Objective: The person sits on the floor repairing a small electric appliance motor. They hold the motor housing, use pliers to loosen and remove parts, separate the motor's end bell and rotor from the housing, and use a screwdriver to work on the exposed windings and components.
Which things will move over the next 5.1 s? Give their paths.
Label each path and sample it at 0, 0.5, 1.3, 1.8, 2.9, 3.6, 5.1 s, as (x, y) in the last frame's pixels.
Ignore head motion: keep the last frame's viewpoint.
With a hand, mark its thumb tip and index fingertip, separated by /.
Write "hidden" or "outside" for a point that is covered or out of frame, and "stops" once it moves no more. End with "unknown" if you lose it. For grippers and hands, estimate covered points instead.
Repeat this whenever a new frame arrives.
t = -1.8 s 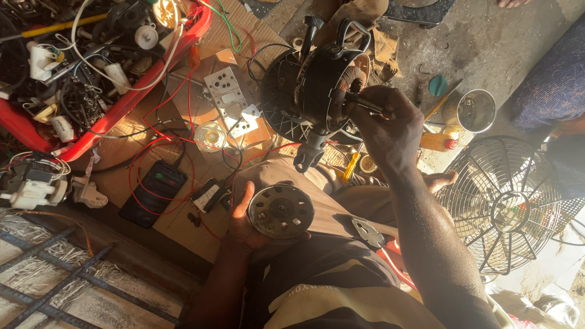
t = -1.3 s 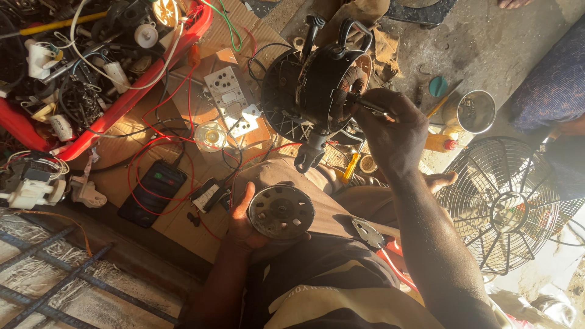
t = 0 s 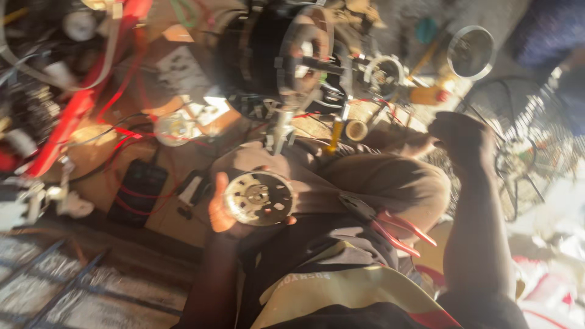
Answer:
round perforated motor end cover: (260, 198) (259, 197) (268, 194) (268, 192) (367, 166) (350, 64) (283, 198)
left hand: (218, 171)/(269, 167) (215, 174)/(266, 168) (216, 174)/(275, 165) (216, 172)/(274, 163) (311, 136)/(353, 132) (299, 25)/(283, 10) (292, 201)/(288, 159)
right hand: (432, 124)/(433, 114) (406, 127)/(405, 110) (380, 98)/(383, 73) (323, 79)/(328, 53) (387, 172)/(357, 111) (317, 114)/(376, 23) (381, 102)/(365, 74)

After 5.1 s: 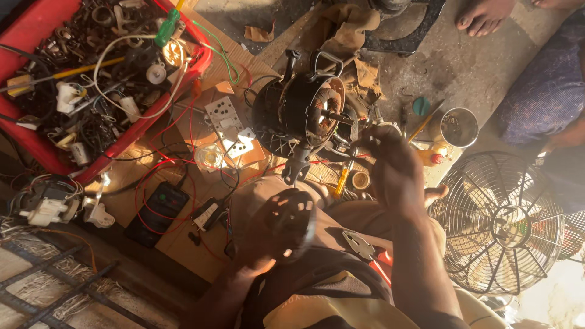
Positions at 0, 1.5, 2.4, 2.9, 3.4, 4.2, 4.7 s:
round perforated motor end cover: (290, 225) (272, 220) stops
small metal shaft spacer: hidden hidden (361, 119) (357, 147) (354, 139) (351, 130) (352, 134)
left hand: (298, 227)/(298, 192) (258, 202)/(276, 191) stops
right hand: (380, 148)/(368, 127) (341, 121)/(343, 107) (370, 131)/(370, 115) (376, 144)/(371, 142) (368, 132)/(366, 132) (364, 127)/(358, 127) (373, 126)/(362, 127)

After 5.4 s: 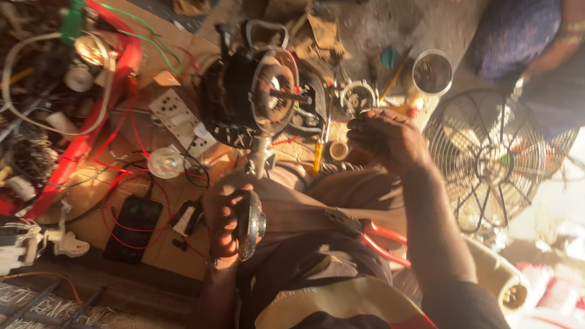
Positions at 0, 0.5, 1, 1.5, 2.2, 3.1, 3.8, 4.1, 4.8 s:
round perforated motor end cover: (250, 225) (247, 227) (250, 227) (249, 227) (251, 226) (256, 217) (253, 216) (253, 215) (302, 197)
left hand: (229, 211)/(241, 184) (222, 210)/(241, 188) (224, 211)/(245, 190) (225, 213)/(245, 190) (230, 214)/(246, 188) (236, 203)/(252, 183) (238, 209)/(251, 183) (237, 208)/(250, 184) (273, 200)/(298, 164)
right hand: (372, 115)/(362, 113) (375, 130)/(372, 131) (376, 135)/(372, 137) (374, 136)/(371, 133) (390, 128)/(383, 121) (315, 108)/(322, 90) (300, 103)/(304, 86) (287, 99)/(288, 83) (318, 222)/(316, 189)

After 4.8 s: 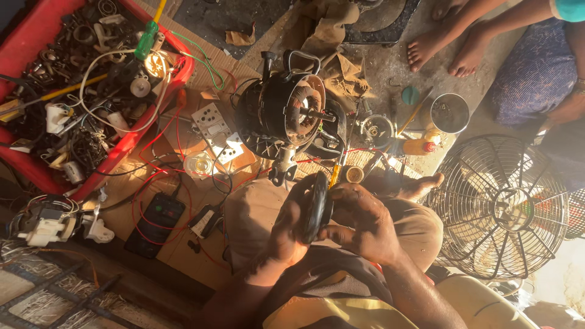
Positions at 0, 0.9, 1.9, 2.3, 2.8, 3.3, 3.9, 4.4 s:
round perforated motor end cover: (314, 207) (331, 113) (314, 105) (310, 101) (302, 99) (306, 102) (305, 99) (311, 103)
black fan motor housing: (292, 108) (291, 100) (289, 100) (287, 99) (282, 98) (286, 101) (286, 96) (292, 90)
left hand: (287, 205)/(314, 178) (289, 104)/(272, 83) (316, 133)/(264, 74) (316, 119)/(274, 74) (305, 116)/(266, 77) (315, 127)/(271, 81) (319, 115)/(280, 80) (314, 93)/(278, 66)
right hand: (327, 232)/(328, 200) (335, 137)/(346, 104) (308, 146)/(331, 78) (302, 145)/(323, 77) (301, 141)/(316, 78) (303, 142)/(323, 73) (303, 147)/(323, 77) (424, 289)/(416, 279)

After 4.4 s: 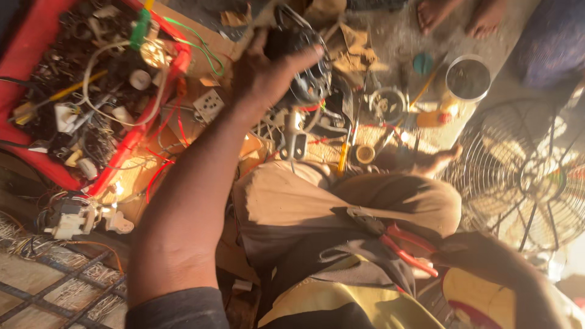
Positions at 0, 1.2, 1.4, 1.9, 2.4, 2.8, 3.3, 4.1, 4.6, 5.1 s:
red-handled pliers: (388, 237) (410, 96) (363, 106) (347, 95) (357, 88) (376, 80) (367, 101) (378, 98) (352, 70) (345, 95)
left hand: (314, 58)/(276, 34) (314, 103)/(266, 35) (315, 103)/(268, 35) (321, 107)/(268, 35) (320, 95)/(268, 37) (322, 91)/(273, 36) (325, 54)/(267, 29) (325, 93)/(280, 39) (318, 97)/(274, 35) (316, 96)/(271, 39)
right hand: (445, 261)/(436, 252) (434, 127)/(404, 127) (386, 122)/(357, 134) (378, 103)/(353, 113) (382, 89)/(360, 103) (391, 93)/(366, 105) (379, 109)/(343, 117) (395, 108)/(368, 124) (368, 100)/(352, 88) (370, 105)/(360, 115)

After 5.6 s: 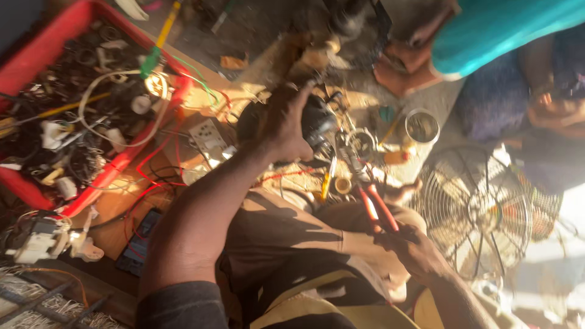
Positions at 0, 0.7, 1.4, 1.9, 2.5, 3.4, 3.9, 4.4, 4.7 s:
red-handled pliers: (363, 181) (348, 199) stops
right hand: (383, 234)/(376, 233) (363, 248)/(362, 246) (388, 251)/(373, 248) (379, 258)/(368, 254) (367, 258)/(359, 253) (369, 262)/(362, 259) (369, 260)/(359, 250) (368, 256)/(363, 259) (367, 258)/(360, 256)

